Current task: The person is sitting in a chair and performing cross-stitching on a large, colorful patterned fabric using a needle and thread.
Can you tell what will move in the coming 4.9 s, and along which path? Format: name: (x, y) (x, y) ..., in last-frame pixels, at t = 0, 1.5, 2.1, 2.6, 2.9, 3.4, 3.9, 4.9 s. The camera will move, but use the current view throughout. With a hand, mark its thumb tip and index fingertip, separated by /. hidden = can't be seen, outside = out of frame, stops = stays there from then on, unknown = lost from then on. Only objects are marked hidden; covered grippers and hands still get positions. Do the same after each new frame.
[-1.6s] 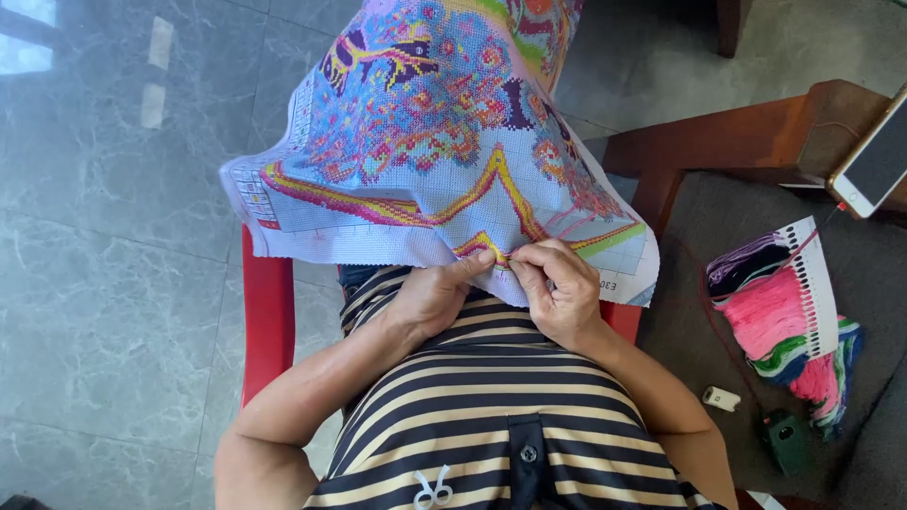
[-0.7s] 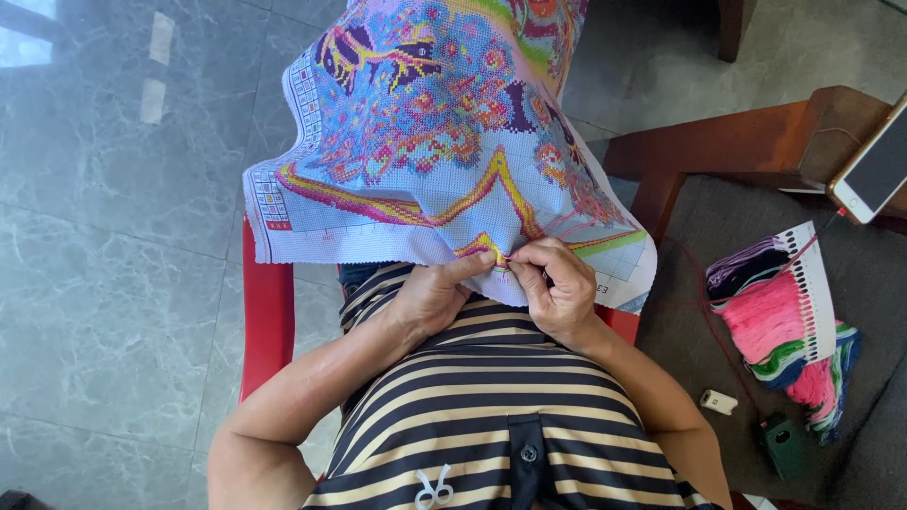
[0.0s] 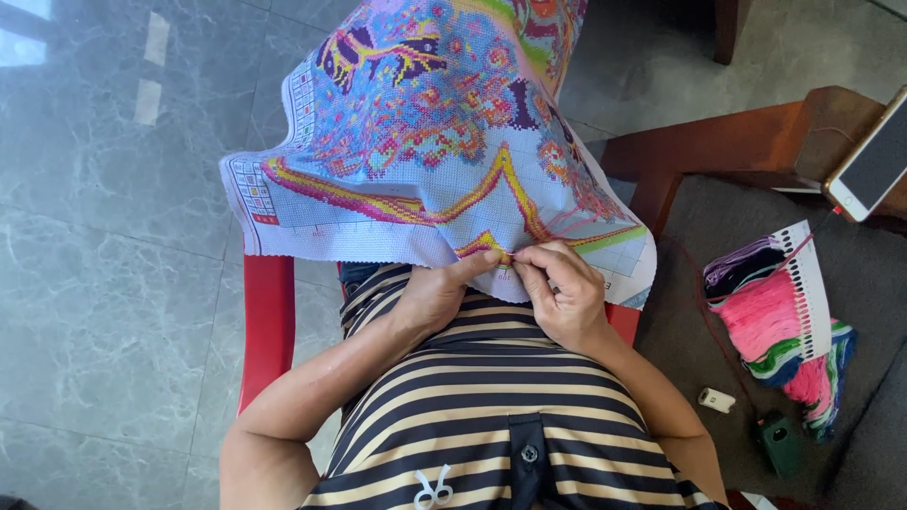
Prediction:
needle with pink thread: (510, 255) (509, 254) (507, 254) (486, 258) (508, 221) (498, 241) (492, 254) (503, 252)
left hand: (510, 249)/(495, 218) (512, 247)/(486, 239) (515, 244)/(496, 214) (507, 259)/(495, 236) (487, 256)/(480, 232) (480, 251)/(485, 219) (490, 249)/(474, 207) (496, 244)/(482, 208)
right hand: (519, 259)/(516, 257) (523, 258)/(515, 255) (516, 250)/(515, 252) (493, 253)/(488, 250) (532, 198)/(532, 221) (837, 161)/(819, 149) (505, 271)/(493, 260) (526, 259)/(508, 250)

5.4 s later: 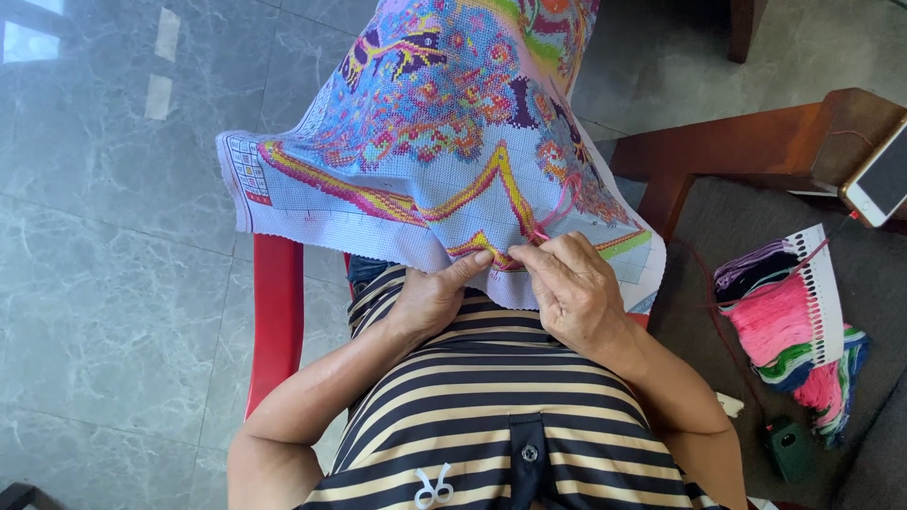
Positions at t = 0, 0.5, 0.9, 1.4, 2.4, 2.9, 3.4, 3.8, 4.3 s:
needle with pink thread: (506, 254) (506, 253) (506, 254) (511, 254) (488, 253) (885, 162) (551, 277) (518, 260) (512, 258)
left hand: (500, 244)/(487, 209) (498, 246)/(483, 208) (497, 247)/(480, 208) (498, 246)/(483, 204) (506, 253)/(488, 223) (488, 257)/(476, 222) (502, 260)/(497, 234) (532, 232)/(495, 230) (513, 242)/(493, 227)
right hand: (532, 259)/(513, 253) (531, 256)/(510, 251) (531, 258)/(509, 250) (527, 254)/(514, 250) (490, 252)/(487, 245) (857, 216)/(750, 258) (586, 287)/(560, 277) (539, 260)/(520, 255) (529, 262)/(515, 255)

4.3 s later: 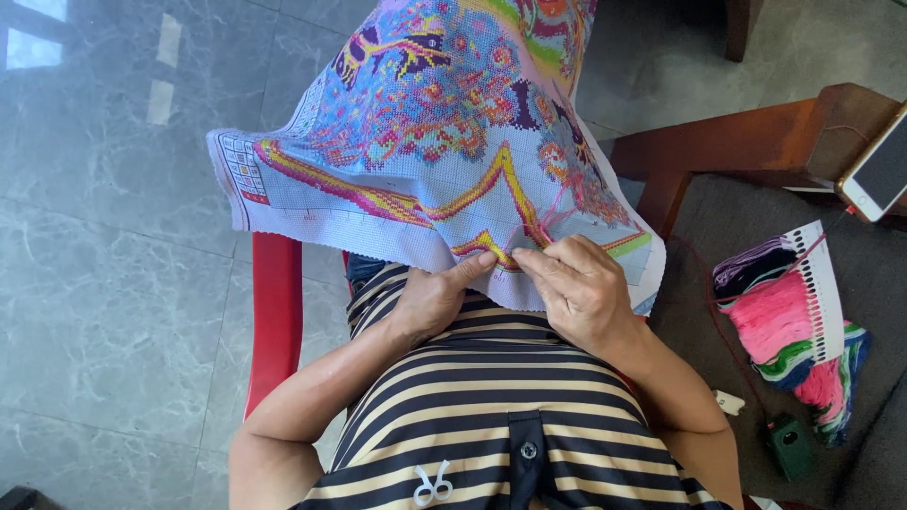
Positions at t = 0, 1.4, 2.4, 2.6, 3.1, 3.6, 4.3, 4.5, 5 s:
left hand: (511, 241)/(492, 227) (503, 240)/(494, 224) (513, 233)/(493, 220) (503, 245)/(488, 221) (501, 243)/(488, 208) stops
right hand: (528, 261)/(514, 254) (526, 256)/(514, 255) (519, 254)/(509, 255) (517, 253)/(510, 254) (515, 251)/(508, 253) (512, 251)/(508, 251) (521, 253)/(512, 252) stops

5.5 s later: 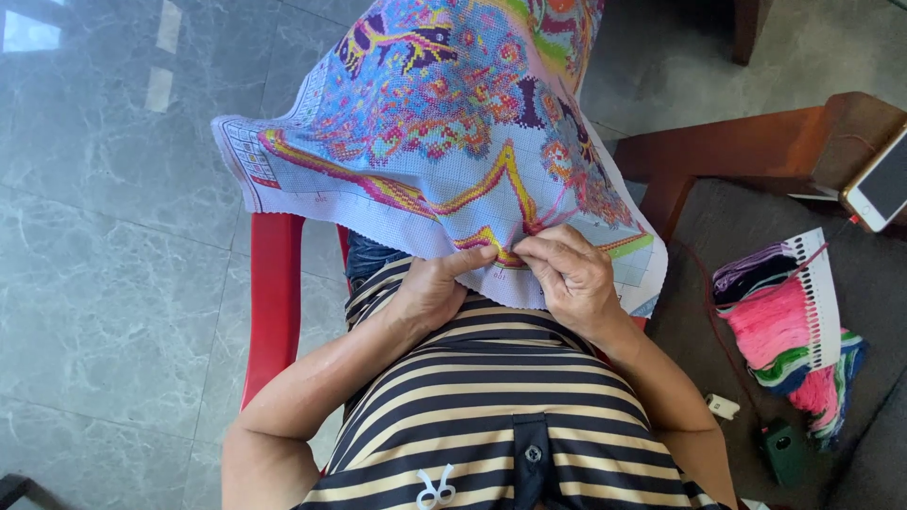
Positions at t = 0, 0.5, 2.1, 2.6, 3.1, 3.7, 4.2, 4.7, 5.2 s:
needle with pink thread: (510, 252) (510, 251) (512, 241) (522, 267) (507, 253) stops
left hand: (510, 249)/(495, 214) (508, 249)/(496, 218) (506, 249)/(496, 218) (497, 245)/(481, 200) stops
right hand: (525, 249)/(514, 248) (521, 248)/(512, 249) (549, 262)/(535, 249) (550, 270)/(527, 265) (525, 260)/(509, 251) (528, 253)/(511, 253) (529, 252)/(510, 253) (531, 256)/(509, 254) (520, 252)/(512, 252)

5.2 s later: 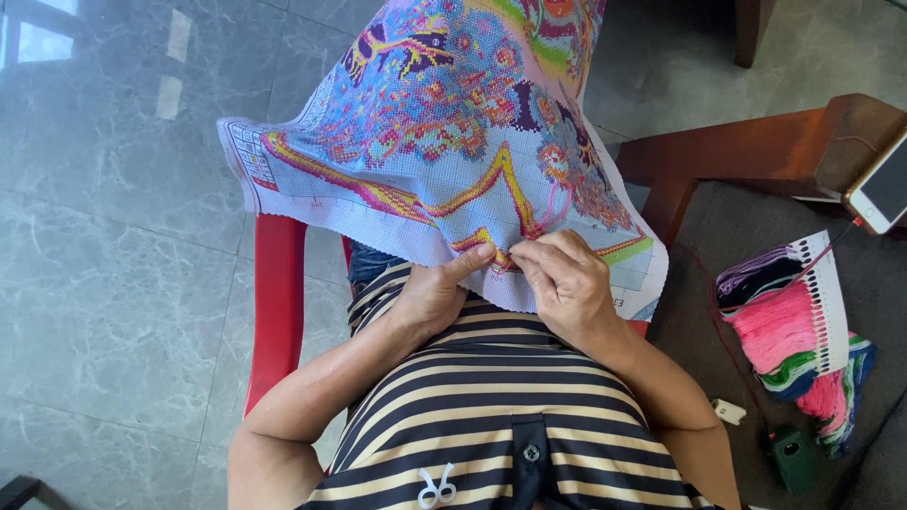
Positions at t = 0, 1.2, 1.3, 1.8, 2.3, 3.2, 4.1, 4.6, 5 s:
needle with pink thread: (507, 254) (507, 252) (507, 252) (505, 252) (503, 250) (507, 252) (504, 254) (514, 227) (507, 244)
left hand: (496, 241)/(483, 204) (500, 244)/(489, 207) (500, 244)/(490, 208) (498, 245)/(489, 210) (499, 246)/(493, 215) (499, 243)/(484, 199) (515, 250)/(501, 217) (525, 234)/(496, 217) (489, 251)/(476, 209)
right hand: (519, 252)/(510, 251) (517, 248)/(510, 251) (517, 248)/(510, 251) (512, 246)/(508, 247) (508, 247)/(507, 247) (525, 254)/(512, 252) (510, 249)/(502, 242) (545, 201)/(537, 209) outside/(857, 118)

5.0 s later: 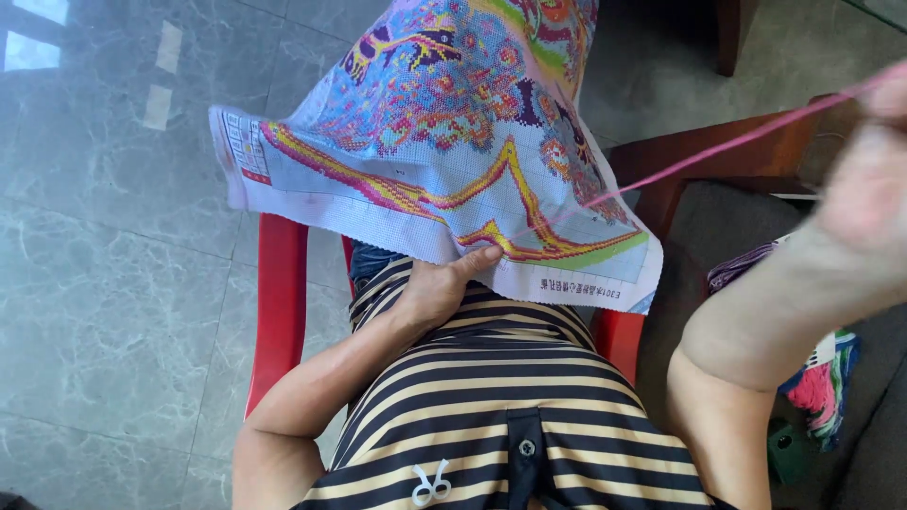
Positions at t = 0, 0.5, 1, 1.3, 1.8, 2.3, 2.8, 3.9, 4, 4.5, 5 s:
needle with pink thread: (514, 233) (506, 251) (513, 246) stops
left hand: (494, 243)/(481, 204) (511, 243)/(496, 205) (508, 239)/(492, 201) (506, 239)/(490, 201) (509, 238)/(492, 202) (513, 234)/(491, 200) (513, 232)/(494, 198) (519, 232)/(508, 204) (522, 231)/(510, 204) (521, 231)/(509, 200) (515, 232)/(503, 199)
right hand: outside/(839, 110) (524, 259)/(508, 256) (530, 252)/(518, 244) (531, 251)/(517, 243) (531, 251)/(515, 243) (526, 247)/(519, 248) stops

